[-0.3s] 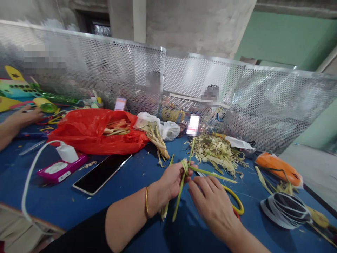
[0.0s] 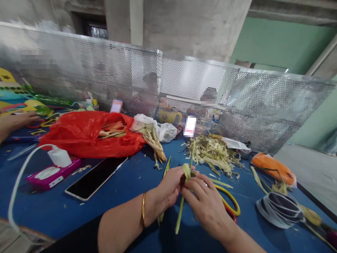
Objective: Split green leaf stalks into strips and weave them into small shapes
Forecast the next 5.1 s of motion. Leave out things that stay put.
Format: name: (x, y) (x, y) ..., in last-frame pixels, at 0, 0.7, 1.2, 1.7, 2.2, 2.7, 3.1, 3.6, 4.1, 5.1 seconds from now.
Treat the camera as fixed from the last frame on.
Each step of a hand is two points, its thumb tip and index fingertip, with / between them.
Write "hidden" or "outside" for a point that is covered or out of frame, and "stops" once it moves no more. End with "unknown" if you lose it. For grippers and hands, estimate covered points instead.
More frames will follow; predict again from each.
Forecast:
woven green leaf strips: (186, 171) (196, 174) (186, 167) (194, 173) (198, 176) (192, 172) (196, 175) (192, 176) (193, 175) (195, 177)
left hand: (194, 169)/(196, 170) (201, 175)/(201, 177) (194, 169)/(190, 169) (199, 181)/(198, 180) (204, 185)/(203, 179) (194, 175)/(187, 169) (196, 182)/(194, 176) (197, 181)/(190, 177) (194, 182)/(193, 179) (198, 185)/(193, 174)
right hand: (187, 193)/(180, 194) (201, 173)/(202, 175) (197, 178)/(193, 177) (201, 177)/(194, 178) (201, 173)/(205, 183) (209, 180)/(201, 177) (205, 182)/(200, 180) (204, 174)/(205, 179) (202, 179)/(201, 185) (199, 179)/(199, 179)

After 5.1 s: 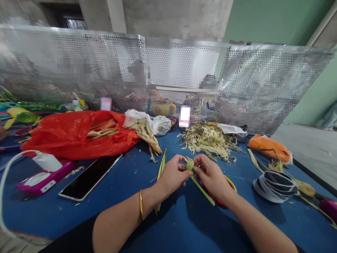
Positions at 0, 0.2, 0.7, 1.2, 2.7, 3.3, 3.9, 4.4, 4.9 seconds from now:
woven green leaf strips: (190, 166) (190, 165) (190, 166) (200, 182) (191, 166) (185, 161) (184, 157) stops
left hand: (193, 173)/(188, 163) (195, 171)/(194, 169) (190, 171)/(193, 176) (200, 188)/(201, 195) (195, 170)/(197, 174) (188, 162)/(190, 165) (193, 162)/(192, 162) (191, 160)/(191, 161) (185, 157)/(185, 155)
right hand: (194, 167)/(194, 167) (196, 164)/(193, 161) (197, 170)/(196, 164) (193, 172)/(198, 175) (198, 157)/(197, 163) (200, 155)/(198, 159) (180, 175)/(184, 187) (182, 176)/(187, 191) (180, 186)/(184, 201)

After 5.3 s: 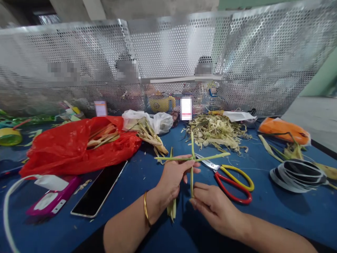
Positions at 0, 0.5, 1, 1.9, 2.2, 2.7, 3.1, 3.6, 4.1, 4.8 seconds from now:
woven green leaf strips: (193, 159) (193, 161) (195, 164) (207, 188) (207, 189) (196, 170) (192, 164) (190, 162) (200, 177) (203, 178)
left hand: (195, 161)/(193, 156) (192, 155)/(197, 160) (198, 165)/(197, 162) (215, 189)/(207, 201) (215, 192)/(205, 201) (197, 159)/(203, 169) (200, 166)/(199, 168) (195, 162)/(195, 166) (209, 175)/(206, 181) (209, 177)/(208, 183)
right hand: (192, 200)/(201, 212) (207, 169)/(206, 162) (202, 181)/(204, 192) (203, 168)/(207, 177) (203, 167)/(207, 175) (235, 142)/(228, 143) (203, 184)/(195, 177) (203, 179)/(196, 177) (207, 158)/(209, 170) (211, 156)/(213, 166)

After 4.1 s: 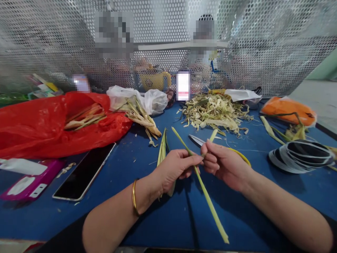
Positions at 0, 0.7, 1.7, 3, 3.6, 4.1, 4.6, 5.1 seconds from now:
woven green leaf strips: (196, 160) (198, 161) (193, 147) (188, 140) (182, 143) (191, 144) (192, 149) (195, 150)
left hand: (206, 157)/(202, 163) (206, 159)/(204, 166) (199, 152)/(198, 149) (191, 142)/(191, 139) (186, 139)/(189, 141) (193, 144)/(195, 145) (197, 146)/(200, 149) (200, 149)/(202, 152)
right hand: (205, 139)/(206, 152) (209, 137)/(211, 148) (190, 161)/(196, 177) (198, 154)/(204, 164) (204, 157)/(200, 172) (202, 150)/(197, 149) (200, 152)/(200, 153) (202, 154)/(205, 158)

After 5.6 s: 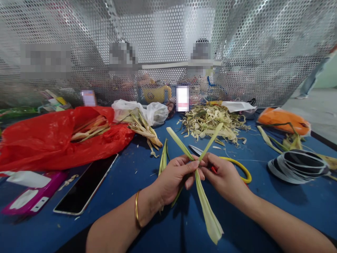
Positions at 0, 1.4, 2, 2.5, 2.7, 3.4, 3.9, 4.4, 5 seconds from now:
woven green leaf strips: (196, 162) (188, 156) (187, 155) (194, 163) (195, 162) (187, 159) (198, 171) (195, 167) (190, 165)
left hand: (201, 161)/(205, 164) (190, 154)/(194, 156) (186, 154)/(192, 155) (198, 163)/(199, 169) (201, 164)/(201, 168) (191, 156)/(191, 158) (205, 174)/(206, 185) unknown
right hand: (200, 167)/(202, 170) (210, 148)/(207, 155) (198, 164)/(198, 169) (206, 160)/(204, 167) (204, 158)/(203, 165) (197, 171)/(204, 183) (201, 167)/(200, 162) (207, 171)/(204, 173) (200, 171)/(197, 174)

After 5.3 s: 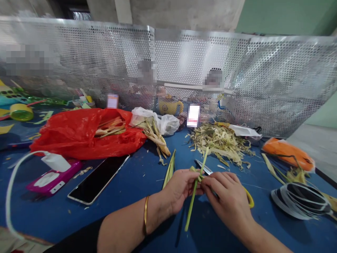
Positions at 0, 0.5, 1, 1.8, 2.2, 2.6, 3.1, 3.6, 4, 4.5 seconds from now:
woven green leaf strips: (198, 176) (199, 176) (197, 174) (203, 177) (203, 178) (203, 176) (205, 179) (204, 180) (201, 174) (200, 171)
left hand: (201, 175)/(205, 175) (208, 183)/(209, 179) (202, 177)/(203, 173) (205, 182)/(210, 182) (210, 187)/(209, 182) (207, 180)/(205, 179) (207, 182)/(207, 180) (209, 185)/(208, 184) (203, 177)/(203, 175) (200, 173)/(200, 171)
right hand: (206, 183)/(202, 185) (203, 190)/(197, 192) (205, 176)/(207, 182) (210, 176)/(209, 182) (208, 177)/(210, 184) (206, 179)/(208, 177) (208, 174)/(212, 179) (205, 176)/(209, 183) (206, 176)/(210, 182) (210, 186)/(200, 183)

